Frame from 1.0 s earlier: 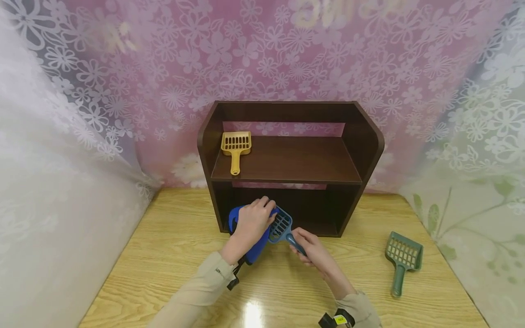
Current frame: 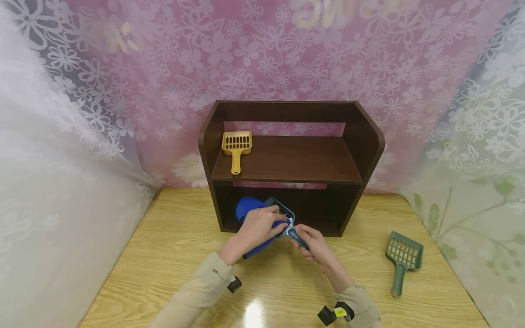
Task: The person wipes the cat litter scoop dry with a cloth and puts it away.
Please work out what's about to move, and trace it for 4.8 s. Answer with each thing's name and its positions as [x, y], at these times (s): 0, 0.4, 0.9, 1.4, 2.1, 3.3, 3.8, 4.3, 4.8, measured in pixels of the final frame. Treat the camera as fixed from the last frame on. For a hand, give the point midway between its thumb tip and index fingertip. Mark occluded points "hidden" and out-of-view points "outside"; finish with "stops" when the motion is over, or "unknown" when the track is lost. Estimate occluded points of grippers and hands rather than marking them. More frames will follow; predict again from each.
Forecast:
blue litter scoop: [287, 219] [284, 218] [283, 219] [283, 223] [279, 232] [284, 224] [280, 228] [277, 233] [277, 232]
blue cloth with black trim: [249, 217] [248, 213] [248, 212] [236, 229] [243, 240] [259, 249] [259, 249] [255, 249] [253, 253]
left hand: [293, 223] [288, 229] [284, 232] [270, 222] [273, 212] [266, 210] [268, 206] [269, 205] [266, 211]
right hand: [300, 231] [300, 231] [301, 232] [305, 234] [300, 240] [308, 237] [305, 242] stops

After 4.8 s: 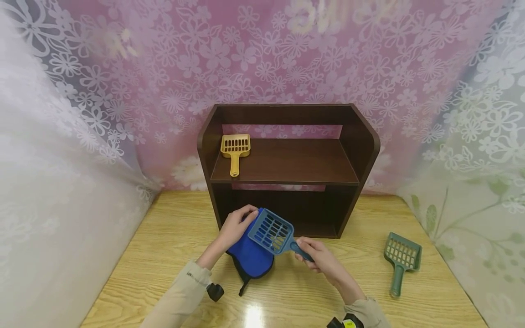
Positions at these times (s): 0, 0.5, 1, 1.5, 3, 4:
blue litter scoop: [275, 233] [286, 221] [278, 233] [277, 240] [273, 246] [288, 239]
blue cloth with black trim: [251, 254] [250, 258] [251, 256] [246, 245] [244, 239] [256, 247]
left hand: [264, 212] [264, 221] [266, 215] [273, 211] [277, 217] [270, 211]
right hand: [301, 245] [311, 235] [306, 243] [305, 246] [303, 248] [317, 244]

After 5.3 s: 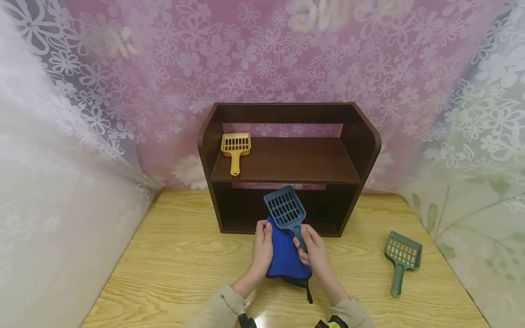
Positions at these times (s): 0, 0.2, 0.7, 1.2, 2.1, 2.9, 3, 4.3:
blue litter scoop: [287, 210] [285, 214] [286, 224] [290, 231] [303, 215] [303, 161] [303, 159] [280, 148]
blue cloth with black trim: [285, 255] [282, 252] [268, 241] [262, 239] [254, 254] [253, 259] stops
left hand: [277, 223] [273, 221] [261, 208] [266, 205] [273, 224] [274, 231] stops
right hand: [304, 230] [304, 233] [307, 241] [313, 245] [330, 235] [319, 183] [317, 179] [290, 155]

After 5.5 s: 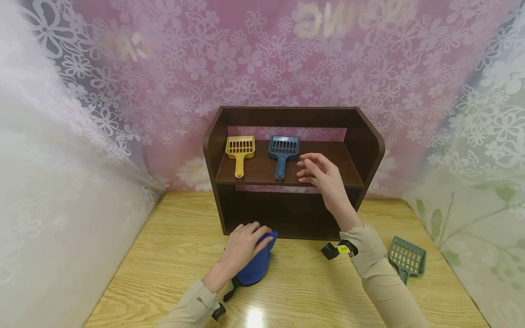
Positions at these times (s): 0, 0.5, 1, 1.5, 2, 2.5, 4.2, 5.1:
green litter scoop: [407, 261] [407, 261] [407, 261] [407, 261] [407, 261] [403, 260] [356, 257] [331, 249]
right hand: [308, 160] [337, 192] [375, 217] [401, 245] [416, 268] [401, 269] [373, 276] [348, 266]

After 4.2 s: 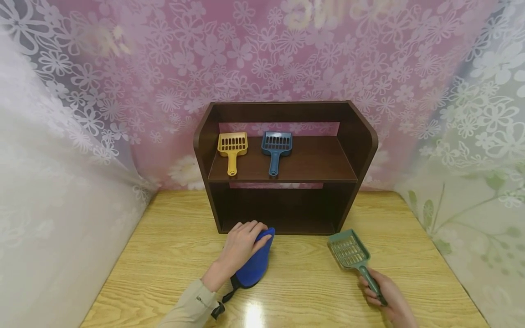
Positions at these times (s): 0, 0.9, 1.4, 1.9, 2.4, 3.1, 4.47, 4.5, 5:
green litter scoop: [351, 253] [326, 246] [305, 234] [294, 235] [288, 237] [290, 240] [290, 239] [290, 239] [291, 230]
blue cloth with black trim: hidden [254, 262] [251, 254] [250, 242] [254, 237] [253, 222] [256, 215] [256, 214] [262, 212]
right hand: [368, 269] [343, 260] [324, 247] [313, 246] [307, 247] [299, 245] [298, 243] [298, 243] [304, 241]

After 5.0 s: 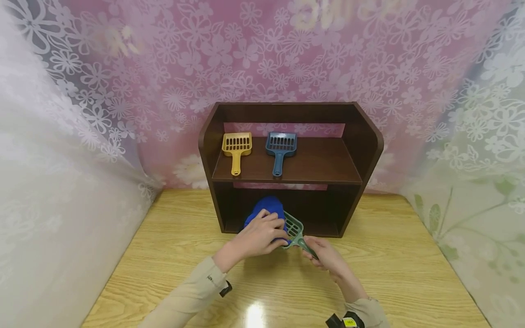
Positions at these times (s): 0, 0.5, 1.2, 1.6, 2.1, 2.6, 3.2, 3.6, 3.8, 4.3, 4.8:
green litter scoop: [294, 231] [287, 233] [285, 236] [281, 240] [290, 225] [285, 225] [276, 238] [283, 233] [284, 233] [279, 246] [278, 249]
blue cloth with black trim: [265, 212] [267, 215] [246, 248] [250, 248] [262, 247] [261, 251] [255, 249] [255, 252] [254, 256] [246, 248] [244, 245]
left hand: [292, 241] [281, 236] [277, 226] [279, 217] [270, 210] [268, 210] [270, 205] [271, 211] [270, 215] [276, 213] [286, 223]
right hand: [307, 243] [307, 245] [307, 249] [304, 250] [310, 241] [305, 241] [299, 251] [305, 247] [307, 248] [306, 255] [307, 255]

